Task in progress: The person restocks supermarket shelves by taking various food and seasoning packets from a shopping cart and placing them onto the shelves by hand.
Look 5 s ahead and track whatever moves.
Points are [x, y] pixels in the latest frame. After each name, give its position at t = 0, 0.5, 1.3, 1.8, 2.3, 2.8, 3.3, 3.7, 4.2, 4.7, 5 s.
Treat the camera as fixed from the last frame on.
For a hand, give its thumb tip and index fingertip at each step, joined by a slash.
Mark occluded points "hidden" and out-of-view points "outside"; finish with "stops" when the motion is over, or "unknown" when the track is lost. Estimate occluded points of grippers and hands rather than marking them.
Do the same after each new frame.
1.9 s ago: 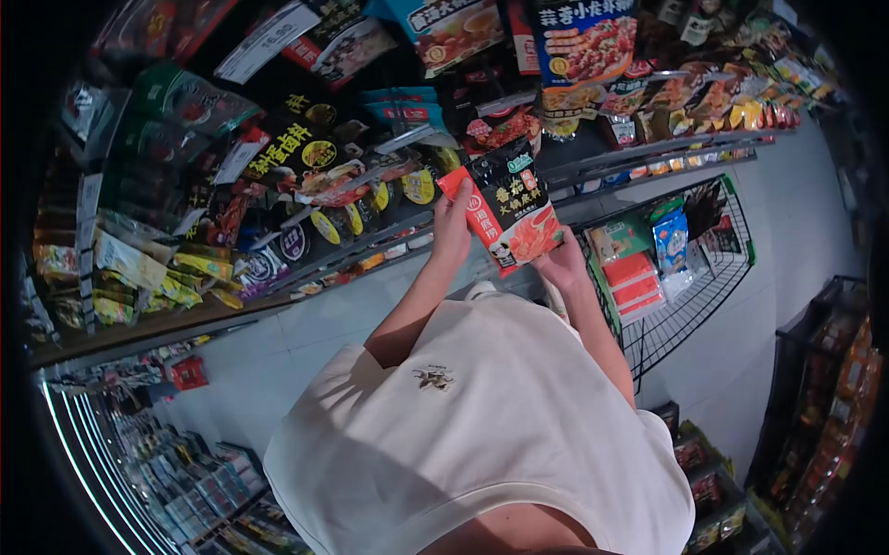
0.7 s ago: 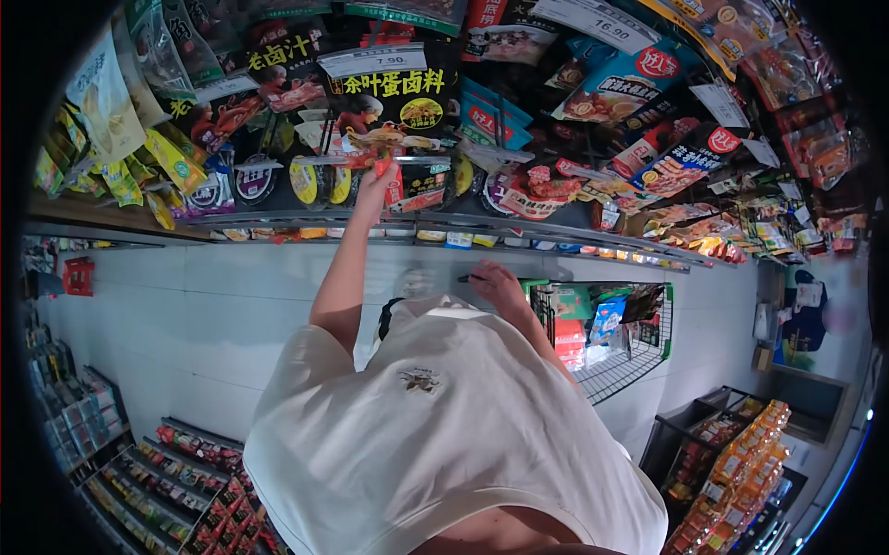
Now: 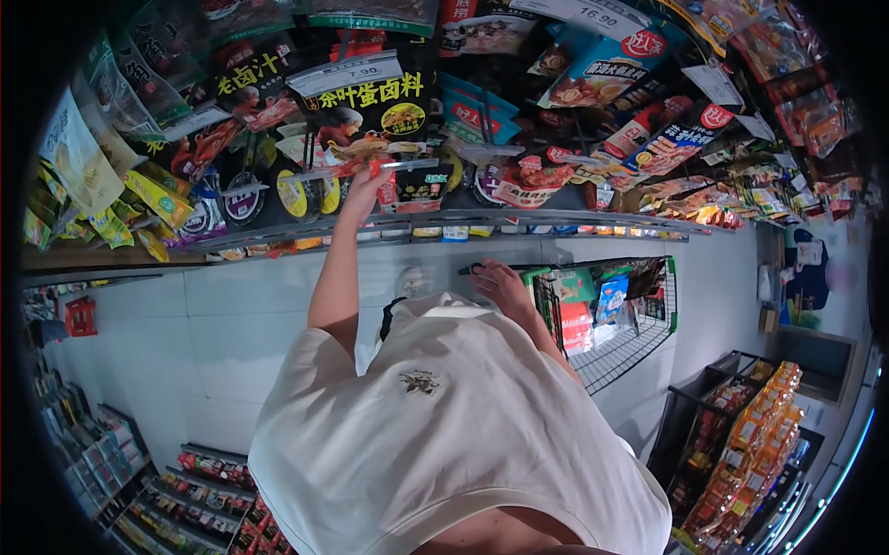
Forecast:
left hand: [386, 170]/[392, 165] [382, 157]/[391, 158] [379, 160]/[383, 158] [428, 226]/[430, 225] [560, 262]/[555, 258] [565, 284]/[568, 269] [569, 282]/[568, 265] [582, 285]/[586, 270] [641, 328]/[655, 326] [636, 315]/[643, 315] [653, 317]/[653, 313]
right hand: [491, 268]/[483, 263] [494, 269]/[486, 264] [532, 280]/[522, 272] [590, 325]/[588, 314] [591, 362]/[595, 355] [584, 374]/[583, 370] [636, 377]/[646, 379] [639, 360]/[640, 363] stops

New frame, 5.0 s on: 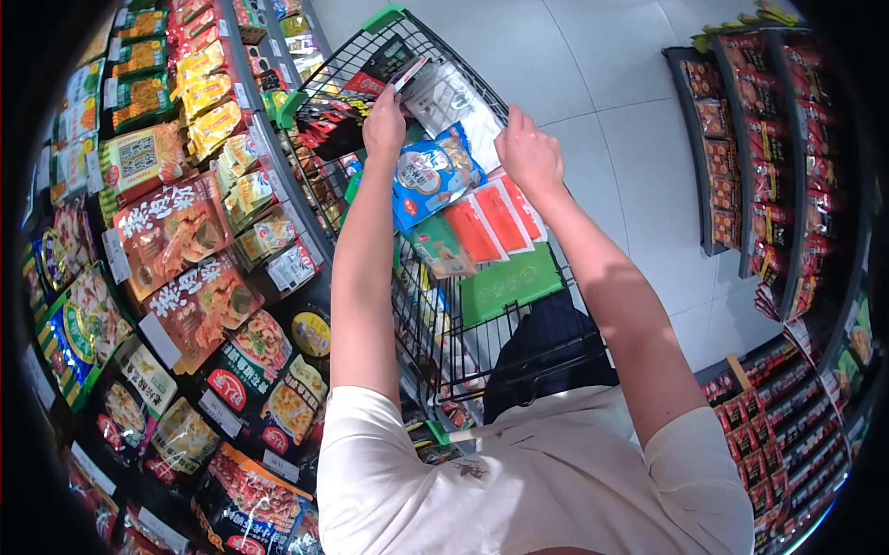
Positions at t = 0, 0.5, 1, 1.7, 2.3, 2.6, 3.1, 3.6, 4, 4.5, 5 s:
black and red three-delicacy hot pot base packet: [408, 75] [376, 277] [390, 447] [385, 505] [392, 523] [387, 529] [368, 546] outside outside stops
wire shopping cart with green corners: [449, 208] [450, 212] [439, 250] stops
left hand: [398, 98]/[392, 90] [327, 321]/[339, 326] [351, 477]/[365, 474] [398, 521]/[397, 505] [403, 542]/[400, 522] [404, 546]/[397, 528] [415, 553]/[396, 539] outside/[384, 550] outside outside outside
right hand: [507, 134]/[515, 116] [502, 139]/[499, 107] [438, 409]/[405, 415] [397, 511]/[389, 506] [418, 536]/[416, 526] [410, 541]/[408, 531] outside/[392, 551] outside outside outside outside

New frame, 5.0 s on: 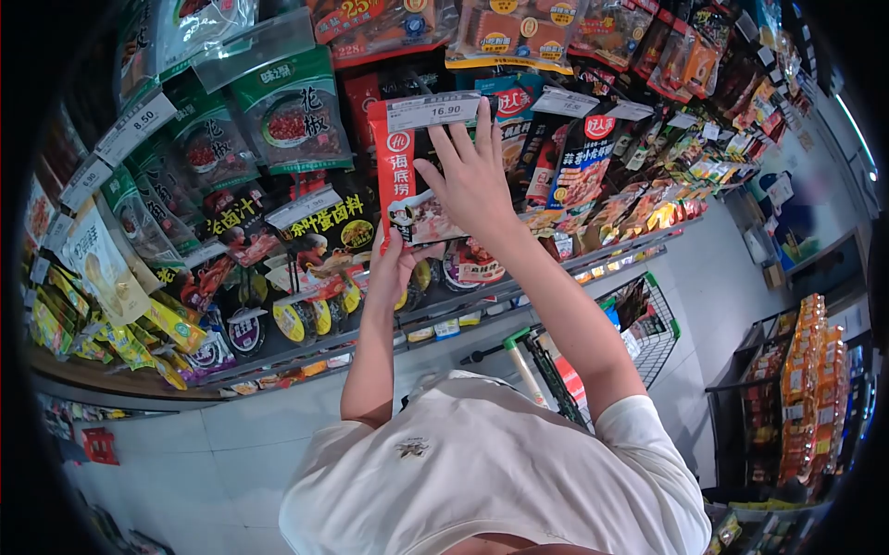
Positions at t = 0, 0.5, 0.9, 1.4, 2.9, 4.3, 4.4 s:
black and red three-delicacy hot pot base packet: [424, 172] [416, 179] [411, 183] [408, 181] [386, 131] [395, 138] [395, 138]
wire shopping cart with green corners: [600, 347] [600, 347] [600, 347] [600, 347] [600, 347] [607, 366] [607, 366]
left hand: [393, 226]/[403, 203] [387, 233]/[405, 214] [383, 237]/[402, 215] [383, 233]/[402, 211] [379, 318]/[390, 297] [574, 345]/[575, 337] [576, 359]/[576, 351]
right hand: [419, 165]/[434, 121] [416, 171]/[426, 122] [405, 172]/[416, 123] [405, 171]/[421, 120] [391, 157]/[390, 122] [594, 418]/[595, 416] [604, 414]/[609, 410]

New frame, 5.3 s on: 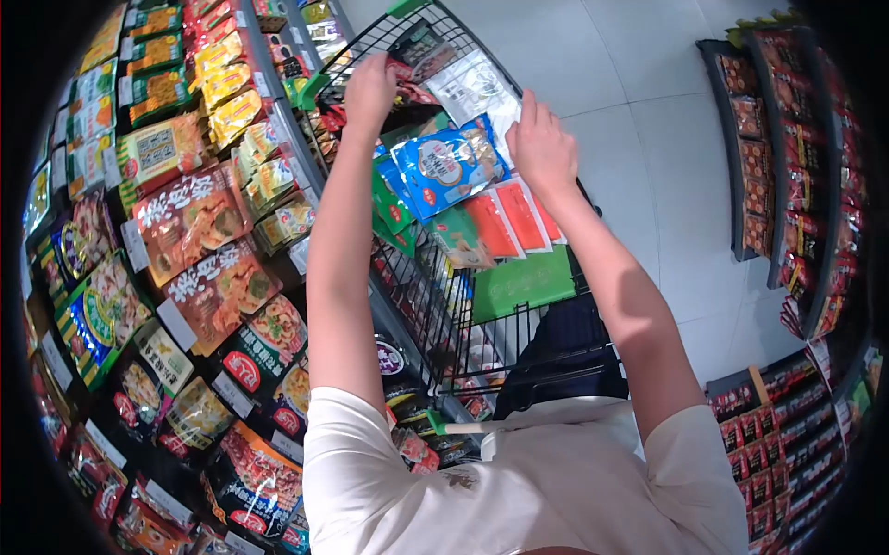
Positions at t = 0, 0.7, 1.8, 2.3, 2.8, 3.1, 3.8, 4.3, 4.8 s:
black and red three-delicacy hot pot base packet: [421, 51] [411, 48] [370, 495] [386, 509] [363, 527] [350, 537] [347, 533] [340, 537] [341, 540]
wire shopping cart with green corners: [469, 201] [474, 198] [467, 243] stops
left hand: [391, 67]/[384, 54] [379, 59]/[372, 68] [370, 539]/[369, 535] outside/[377, 554] outside outside outside outside outside
right hand: [517, 125]/[530, 94] [517, 125]/[533, 89] [385, 425]/[382, 417] [397, 518]/[394, 503] [374, 535]/[376, 526] [356, 541]/[362, 531] [353, 535]/[359, 530] [356, 533]/[359, 522] [367, 533]/[367, 521]

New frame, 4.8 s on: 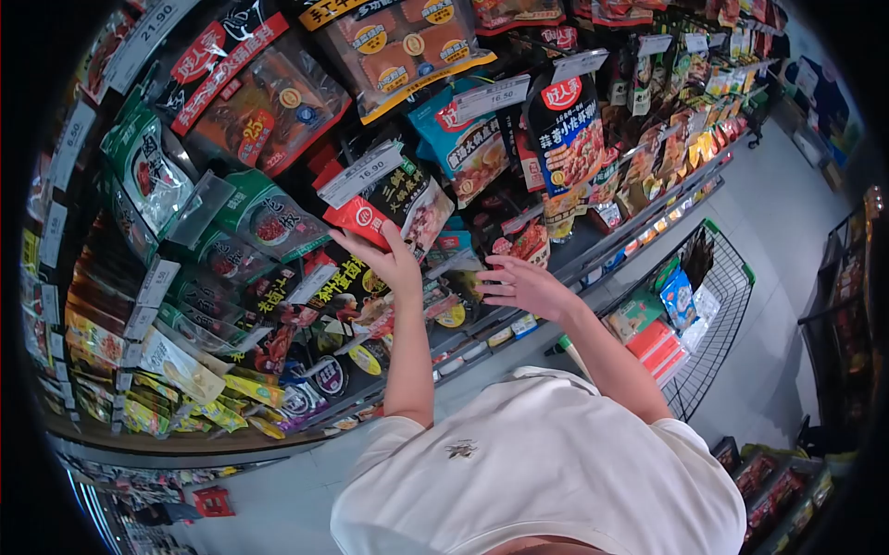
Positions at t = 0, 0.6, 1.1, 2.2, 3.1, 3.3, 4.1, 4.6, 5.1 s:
blue seasoning packet: [676, 297] [676, 297] [676, 297] [676, 297] [676, 297] [676, 297] [672, 307] [658, 393] [604, 404]
wire shopping cart with green corners: [667, 323] [667, 323] [667, 323] [678, 335] [688, 322] [686, 318] [679, 318] [665, 335] [630, 357]
left hand: [384, 224]/[336, 222] [386, 223]/[354, 210] [400, 204]/[392, 179] [603, 305]/[607, 293] [611, 323]/[606, 321] [608, 322]/[604, 319] [597, 328]/[590, 325] [581, 336]/[572, 331] [539, 361]/[531, 356]
right hand: [510, 262]/[488, 260] [601, 296]/[590, 287] [644, 367]/[651, 363] [644, 368]/[646, 365] [666, 319]/[658, 318] [668, 305]/[657, 307] [680, 328]/[675, 323] [663, 390]/[654, 392] [623, 410]/[620, 415]

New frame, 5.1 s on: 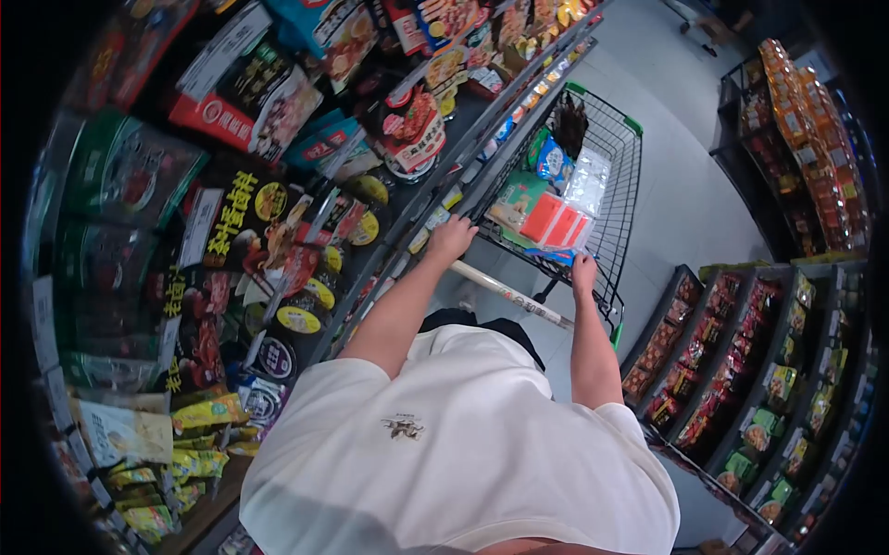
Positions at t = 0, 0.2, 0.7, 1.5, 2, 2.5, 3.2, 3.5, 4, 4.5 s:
blue seasoning packet: [557, 255] [547, 274] [513, 333] [493, 364] [452, 371] [326, 431] [268, 447] [265, 446] [256, 446] [247, 427]
wire shopping cart with green corners: [565, 198] [547, 222] [526, 283] [493, 326] [481, 332] [457, 339] stops
left hand: [476, 229]/[465, 228] [459, 254]/[449, 251] [424, 320]/[417, 313] [387, 372]/[387, 364] [371, 385]/[377, 377] [330, 428]/[309, 393] [291, 477]/[274, 452] [263, 458]/[277, 455] [246, 454]/[250, 444] [237, 437]/[236, 428]
right hand: [580, 253]/[578, 260] [564, 272]/[561, 281] [527, 338]/[527, 340] [511, 369]/[504, 375] [482, 395]/[476, 394] [345, 452]/[343, 461] [286, 464]/[285, 470] [282, 461]/[282, 467] [276, 454]/[274, 453] [273, 436]/[263, 422]

